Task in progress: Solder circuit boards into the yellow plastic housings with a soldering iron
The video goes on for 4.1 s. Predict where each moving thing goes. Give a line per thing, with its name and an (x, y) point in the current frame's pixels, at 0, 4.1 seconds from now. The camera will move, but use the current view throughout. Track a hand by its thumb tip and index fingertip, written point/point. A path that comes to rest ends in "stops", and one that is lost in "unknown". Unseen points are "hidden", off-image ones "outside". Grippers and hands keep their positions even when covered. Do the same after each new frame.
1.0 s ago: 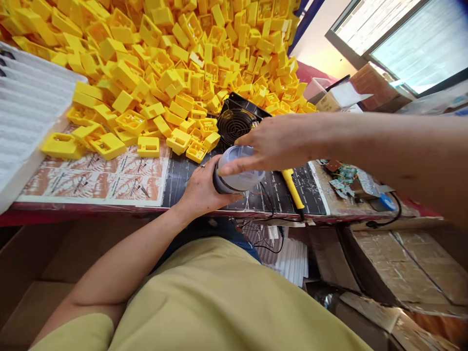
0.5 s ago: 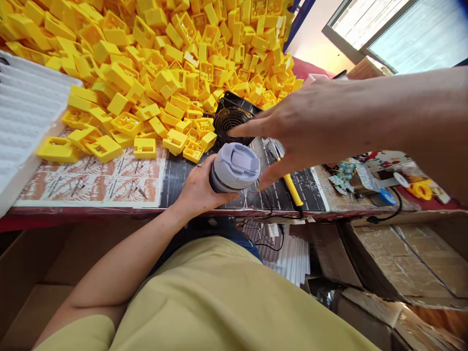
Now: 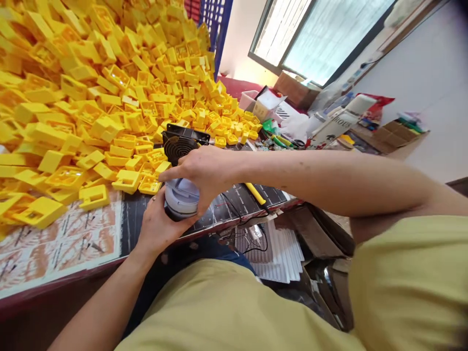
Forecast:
pale blue lidded tumbler: (181, 198) (329, 153)
left hand: (194, 214)/(175, 191) (269, 267)/(264, 250)
right hand: (199, 210)/(157, 181) (321, 262)/(313, 245)

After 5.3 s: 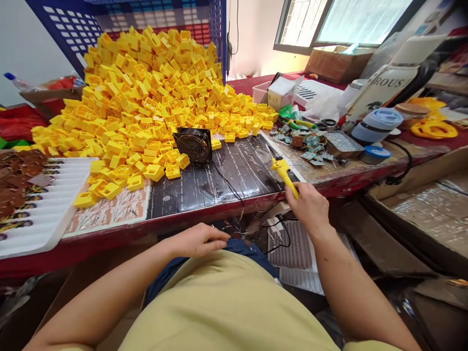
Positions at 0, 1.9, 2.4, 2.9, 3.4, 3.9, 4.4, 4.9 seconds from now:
yellow soldering iron: (284, 175) hidden hidden (370, 157) (373, 150) (382, 157) (368, 148) (323, 150)
yellow plastic housing: (216, 144) (254, 139) (286, 168) (298, 179) (310, 164) (300, 164) (302, 151) (292, 157)
left hand: (227, 242)/(233, 240) (252, 141)/(246, 137) (284, 170)/(283, 161) (294, 177)/(287, 171) (314, 175)/(305, 169) (295, 171)/(294, 160) (296, 162)/(299, 150) (289, 167)/(289, 154)

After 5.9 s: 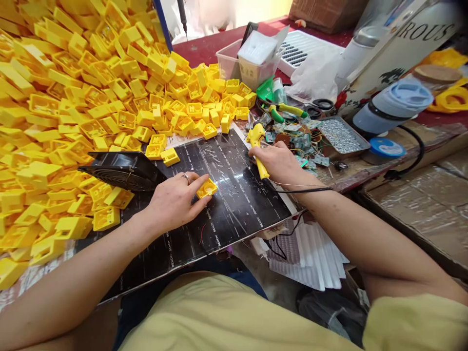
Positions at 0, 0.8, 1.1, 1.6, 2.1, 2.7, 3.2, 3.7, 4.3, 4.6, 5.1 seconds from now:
yellow soldering iron: (257, 146) (216, 166) (255, 128) (296, 134) (251, 136) (276, 114) (295, 119) (305, 128) (306, 137) (309, 137) (315, 138)
yellow plastic housing: (206, 188) (190, 200) (207, 170) (244, 189) (225, 144) (255, 177) (261, 174) (226, 142) (225, 144) (232, 148) (239, 147)
left hand: (209, 194)/(207, 175) (192, 206)/(191, 188) (207, 176)/(207, 159) (238, 188)/(243, 173) (228, 152)/(227, 138) (251, 178)/(255, 163) (252, 177)/(265, 164) (229, 149)/(225, 133) (228, 140)/(223, 135) (234, 142)/(229, 141) (242, 141)/(235, 141)
right hand: (247, 161)/(252, 155) (210, 185)/(213, 176) (240, 150)/(245, 141) (279, 144)/(277, 139) (242, 152)/(246, 144) (261, 128)/(268, 120) (280, 129)/(279, 125) (286, 141)/(286, 137) (288, 150)/(287, 146) (290, 152)/(290, 146) (294, 152)/(296, 144)

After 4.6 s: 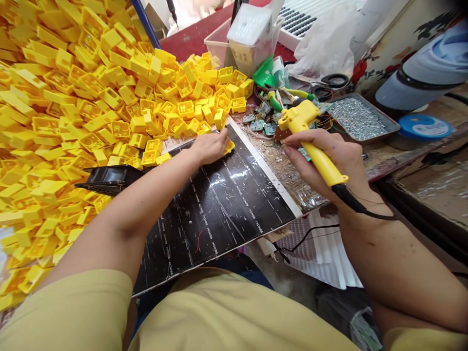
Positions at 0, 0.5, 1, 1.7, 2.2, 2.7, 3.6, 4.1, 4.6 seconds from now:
yellow soldering iron: (307, 132) (315, 132) (318, 128) (349, 143) (387, 135) (410, 141) (456, 142) (446, 155) (438, 168)
yellow plastic housing: (228, 146) (235, 145) (241, 150) (263, 177) (254, 164) (280, 167) (300, 174) (206, 177) (224, 167)
left hand: (229, 140)/(225, 139) (238, 138)/(232, 138) (244, 145)/(238, 144) (264, 175)/(259, 171) (262, 167)/(256, 162) (272, 159)/(269, 155) (297, 172)/(295, 166) (204, 168)/(200, 165) (225, 162)/(221, 158)
right hand: (286, 151)/(285, 144) (291, 150)/(293, 141) (293, 148)/(292, 142) (314, 161)/(317, 154) (341, 155)/(346, 147) (356, 158)/(365, 149) (384, 161)/(407, 146) unknown

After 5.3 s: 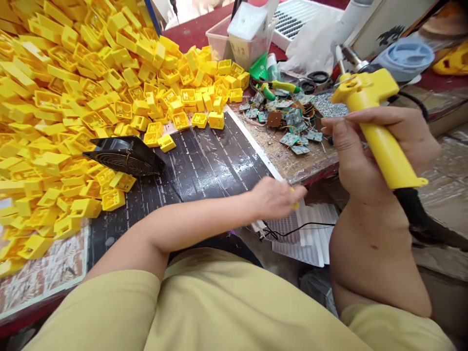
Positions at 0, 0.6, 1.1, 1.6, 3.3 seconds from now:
yellow soldering iron: (370, 109) (373, 118) (314, 154) (272, 179) hidden
yellow plastic housing: (295, 200) (289, 193) (224, 141) (114, 214) (108, 255)
left hand: (289, 195)/(287, 190) (282, 195)/(283, 191) (226, 131)/(229, 129) (118, 204)/(125, 203) (124, 189)/(117, 185)
right hand: (332, 130)/(347, 119) (341, 139)/(352, 129) unknown

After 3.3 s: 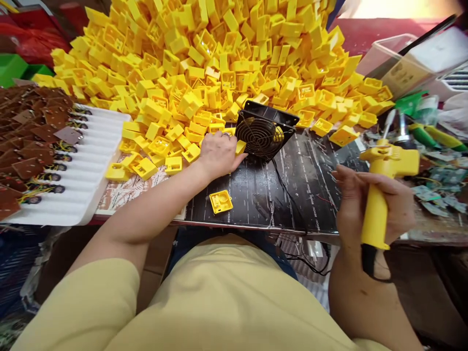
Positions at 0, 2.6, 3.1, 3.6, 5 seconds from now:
yellow plastic housing: hidden (216, 208) (216, 208) (216, 208) (210, 199)
yellow plastic housing: (240, 147) (254, 182) stops
brown circuit board with wires: hidden hidden hidden (164, 181) (184, 195)

